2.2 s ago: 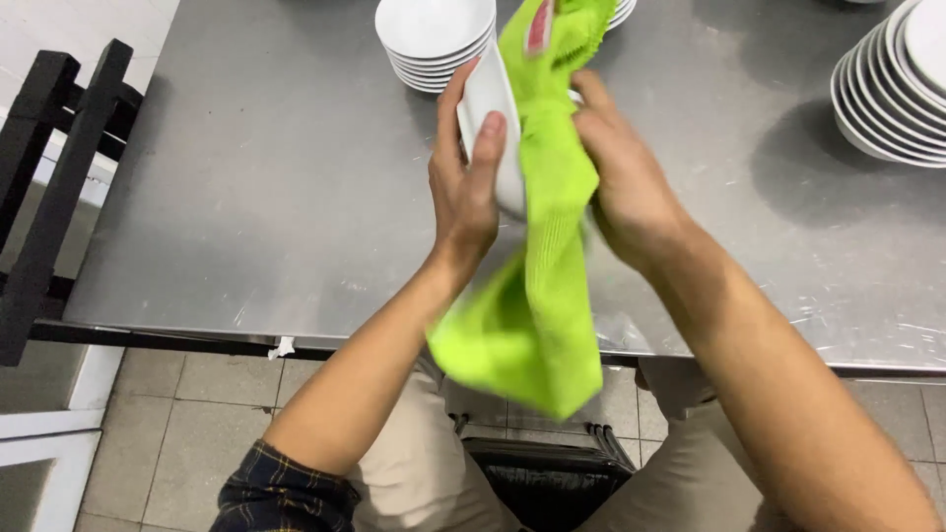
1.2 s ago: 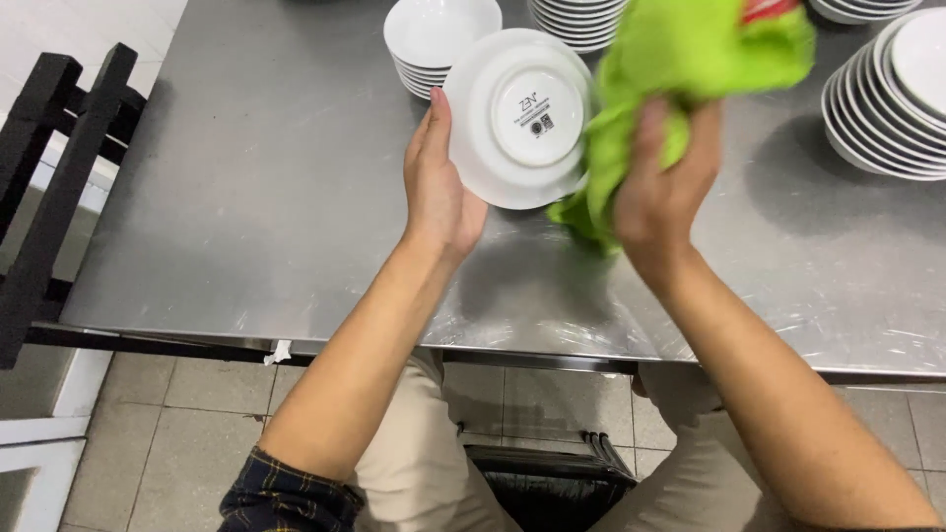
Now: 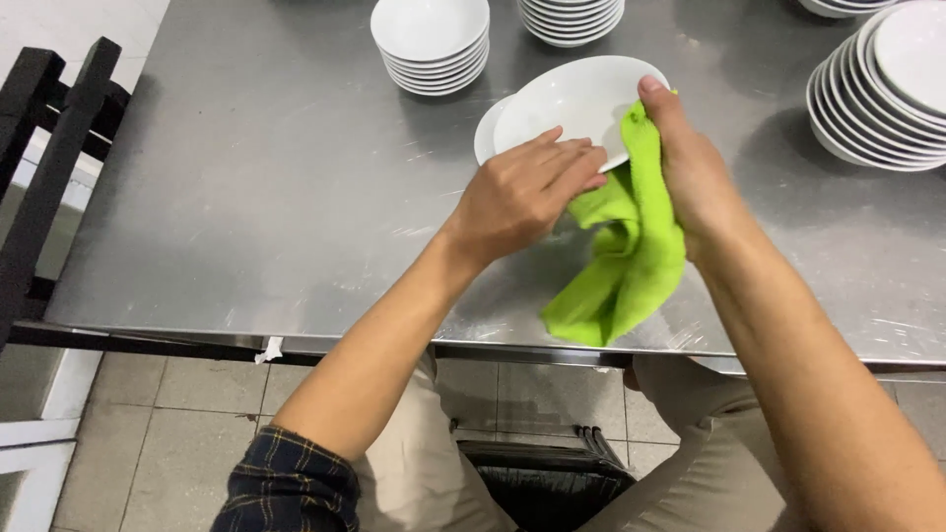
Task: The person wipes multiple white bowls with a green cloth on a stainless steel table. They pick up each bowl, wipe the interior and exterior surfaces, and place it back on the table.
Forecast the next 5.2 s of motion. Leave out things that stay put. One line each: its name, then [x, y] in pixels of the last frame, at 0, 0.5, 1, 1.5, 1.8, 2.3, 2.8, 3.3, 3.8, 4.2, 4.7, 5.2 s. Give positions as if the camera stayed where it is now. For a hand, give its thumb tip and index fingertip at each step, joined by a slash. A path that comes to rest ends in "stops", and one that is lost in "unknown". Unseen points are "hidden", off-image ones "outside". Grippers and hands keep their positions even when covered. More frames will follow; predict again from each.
green cloth: [628, 244] [723, 165] [676, 180] [603, 174] [530, 186] [518, 177] [556, 232] [603, 61] [571, 129] [691, 223] [565, 207] [613, 164]
white bowl: [579, 115] [547, 118] [536, 130] [492, 114] stops
white bowl: [429, 22] [429, 22] [429, 22] [429, 22] [425, 19] [482, 28] [526, 75] [495, 102] [549, 120] [562, 117] [573, 114] [553, 122]
left hand: [608, 176]/[600, 158] [578, 169]/[572, 158] [558, 177]/[551, 176] [529, 147]/[524, 108] [445, 73]/[444, 55] [457, 87]/[492, 86] [536, 170]/[468, 30] [411, 85]/[488, 64] [504, 110]/[520, 60] [555, 158]/[518, 51] [569, 166]/[543, 69] [499, 91]/[523, 66]
right hand: [646, 84]/[607, 128] [775, 36]/[785, 86] [700, 62]/[695, 91] [609, 79]/[585, 110] [541, 93]/[520, 104] [616, 30]/[511, 61] [574, 76]/[542, 104] [589, 164]/[586, 88] [563, 161]/[569, 115] [572, 127]/[544, 138] [616, 99]/[601, 159] [692, 56]/[644, 85]

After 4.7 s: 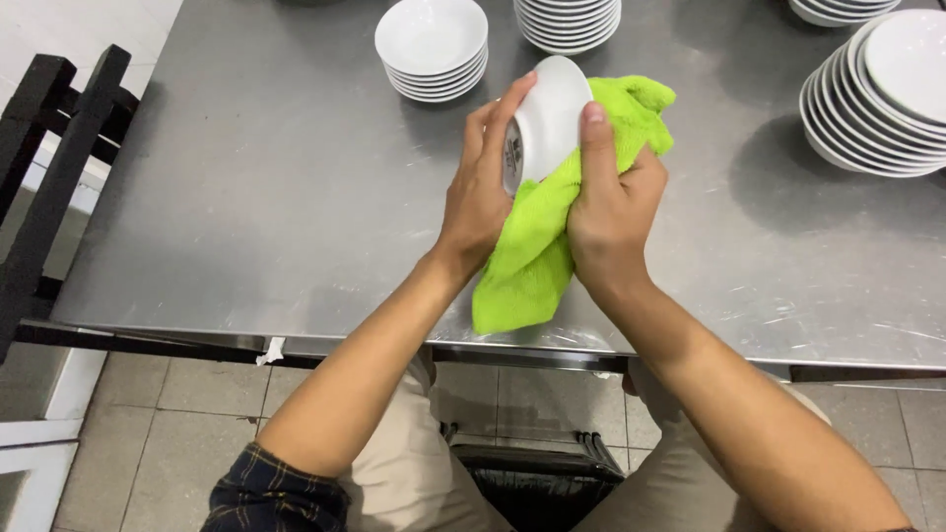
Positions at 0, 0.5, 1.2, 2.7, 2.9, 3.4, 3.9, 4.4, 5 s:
green cloth: [550, 214] [599, 172] [542, 131] [526, 133] [510, 151] [563, 135] [467, 164] [579, 150] [648, 131]
white bowl: [547, 126] [544, 133] [521, 158] [483, 122] [474, 116] [515, 162] [471, 102] [533, 106] [526, 129]
left hand: [555, 174]/[528, 80] [486, 102]/[510, 77] [507, 137]/[516, 168] [428, 102]/[464, 85] [407, 93]/[449, 73] [487, 129]/[506, 136] [423, 98]/[466, 71] [501, 137]/[524, 119] [512, 182]/[554, 152]
right hand: [597, 110]/[584, 168] [671, 68]/[628, 96] [556, 81]/[557, 91] [535, 166]/[565, 141] [519, 197]/[534, 175] [576, 74]/[574, 45] [495, 178]/[453, 153] [623, 47]/[612, 65] [720, 69]/[711, 90]

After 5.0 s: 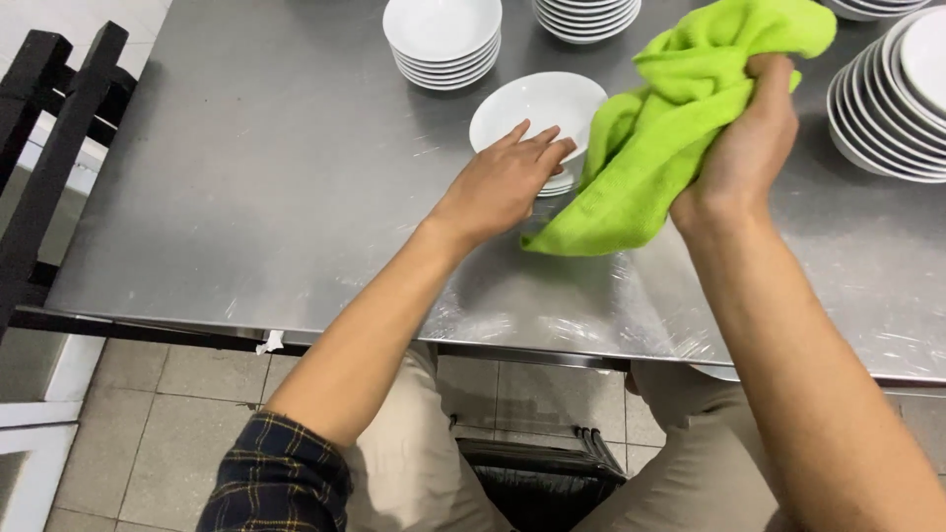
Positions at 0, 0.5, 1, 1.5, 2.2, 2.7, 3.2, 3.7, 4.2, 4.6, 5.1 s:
green cloth: [673, 126] [604, 138] [535, 170] [542, 156] [543, 224] [499, 160] [543, 290] [530, 192] [525, 148] [538, 104] [514, 259]
white bowl: [442, 22] [442, 22] [432, 14] [419, 5] [496, 116] [528, 112] [519, 147] [511, 135] [507, 139] [503, 138] [477, 115]
left hand: [523, 175]/[568, 144] [549, 200]/[580, 167] [457, 78]/[457, 53] [442, 53]/[443, 46] [471, 149]/[425, 39] [415, 82]/[497, 54] [486, 160]/[490, 59] [498, 101]/[553, 84] [463, 90]/[521, 84] [440, 84]/[510, 61] [420, 84]/[489, 86]
right hand: [756, 61]/[744, 83] [658, 82]/[658, 115] [556, 108]/[547, 131] [575, 71]/[538, 70] [559, 100]/[536, 111] [523, 175]/[482, 146] [514, 206]/[523, 227] [492, 229]/[485, 183] [556, 203]/[524, 142] [544, 145]/[561, 109] [523, 120]/[544, 114]

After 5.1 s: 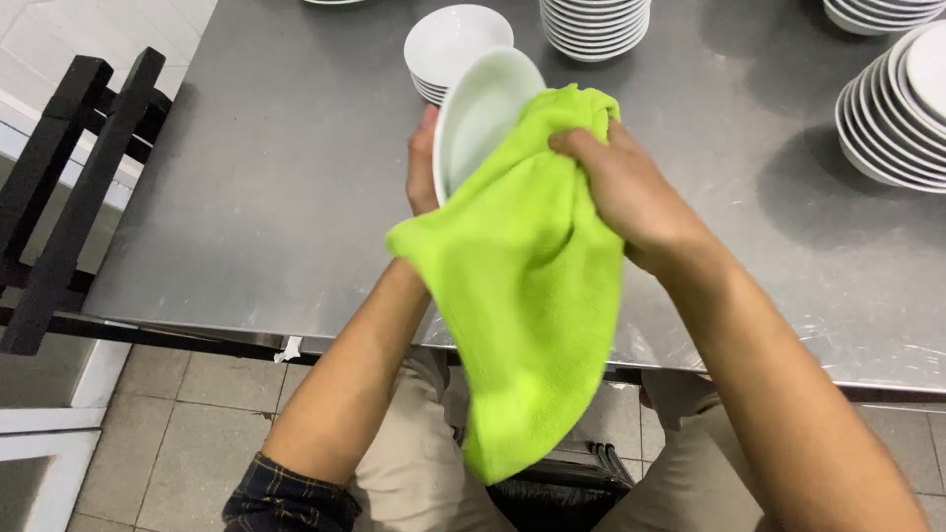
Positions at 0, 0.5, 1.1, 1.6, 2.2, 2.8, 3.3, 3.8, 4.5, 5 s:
green cloth: [525, 266] [519, 280] [545, 131] [542, 249] [574, 192] [532, 139] [595, 166] [691, 225] [656, 222] [536, 186]
white bowl: [488, 130] [503, 153] [520, 164] [497, 132] [547, 115] [515, 103] [566, 126] [556, 137] [550, 133] [520, 125]
left hand: [435, 102]/[500, 103] [456, 106]/[512, 123] [478, 100]/[543, 85] [468, 131]/[508, 82] [460, 116]/[491, 108] [445, 106]/[486, 110] [544, 176]/[547, 174] [586, 180]/[567, 167] [583, 182]/[566, 173] [475, 104]/[464, 66]
right hand: [533, 134]/[554, 128] [506, 249]/[498, 236] [556, 170]/[543, 106] [555, 165]/[530, 160] [624, 91]/[596, 129] [510, 203]/[511, 137] [608, 76]/[572, 83] [703, 110]/[678, 134] [648, 115]/[605, 149] [548, 98]/[542, 104]

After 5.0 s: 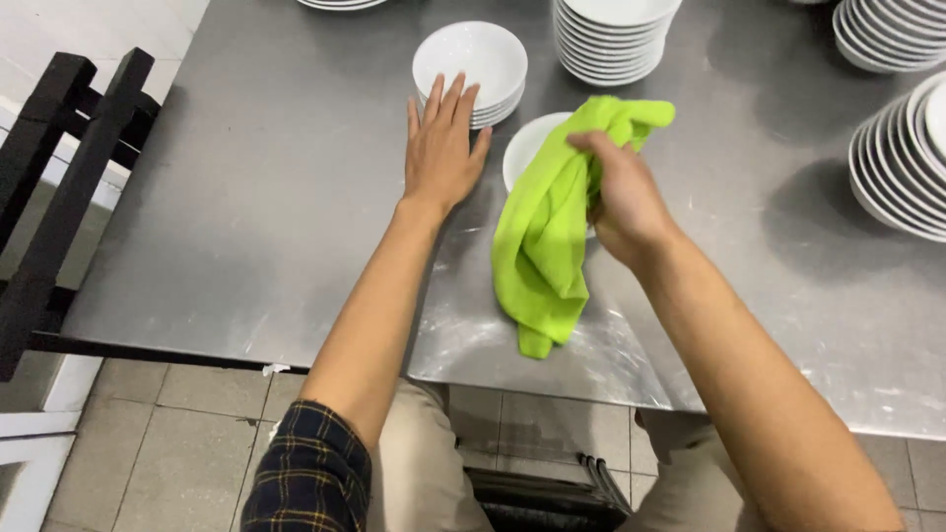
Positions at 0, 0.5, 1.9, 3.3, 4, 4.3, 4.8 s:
green cloth: [554, 222] [555, 221] [519, 217] [559, 202] [593, 157] [546, 237] [606, 254]
white bowl: [470, 65] [482, 81] [531, 177] [524, 186] [551, 205] [526, 198] [581, 225]
left hand: [487, 127]/[476, 87] [457, 89]/[464, 87] [432, 171]/[485, 131] [473, 163]/[527, 140] [494, 152]/[571, 133] [486, 178]/[520, 128] [582, 228]/[581, 152]
right hand: [572, 134]/[563, 139] [575, 140]/[561, 134] [542, 236]/[513, 200] [545, 254]/[525, 268] [568, 197]/[563, 170] [549, 250]/[552, 251] [605, 193]/[607, 166]

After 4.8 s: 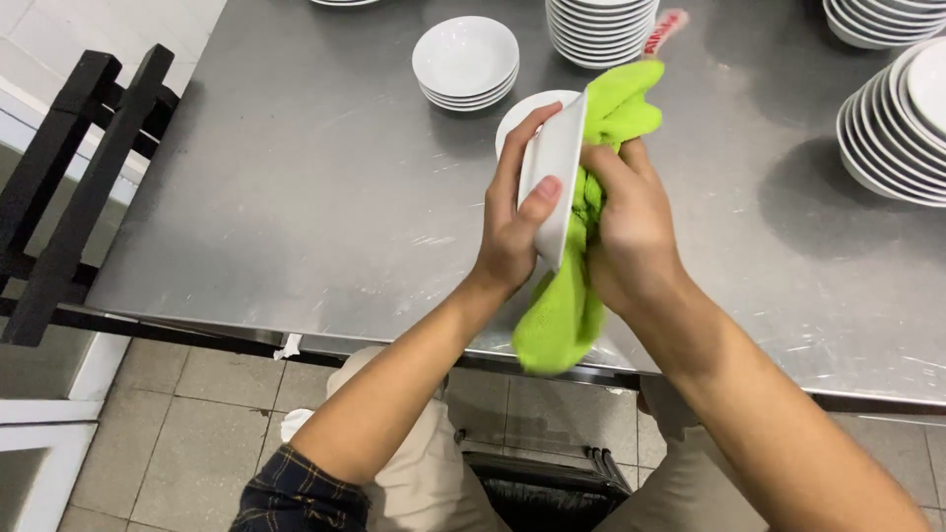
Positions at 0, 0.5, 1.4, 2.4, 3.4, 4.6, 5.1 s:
green cloth: [584, 214] [545, 201] [555, 206] [670, 100] [509, 157] [527, 159] [580, 178]
white bowl: [554, 180] [522, 159] [518, 153] [525, 128] [505, 138] [513, 128] [500, 137]
left hand: [552, 180]/[554, 112] [472, 114]/[549, 107] [514, 153]/[489, 94] [443, 97]/[489, 73] [445, 124]/[471, 115] [456, 116]/[480, 107] [420, 113]/[464, 85]
right hand: [580, 153]/[584, 130] [573, 228]/[542, 203] [557, 149]/[509, 121] [676, 103]/[671, 62] [513, 202]/[545, 184] [493, 225]/[488, 155] [596, 115]/[587, 87]

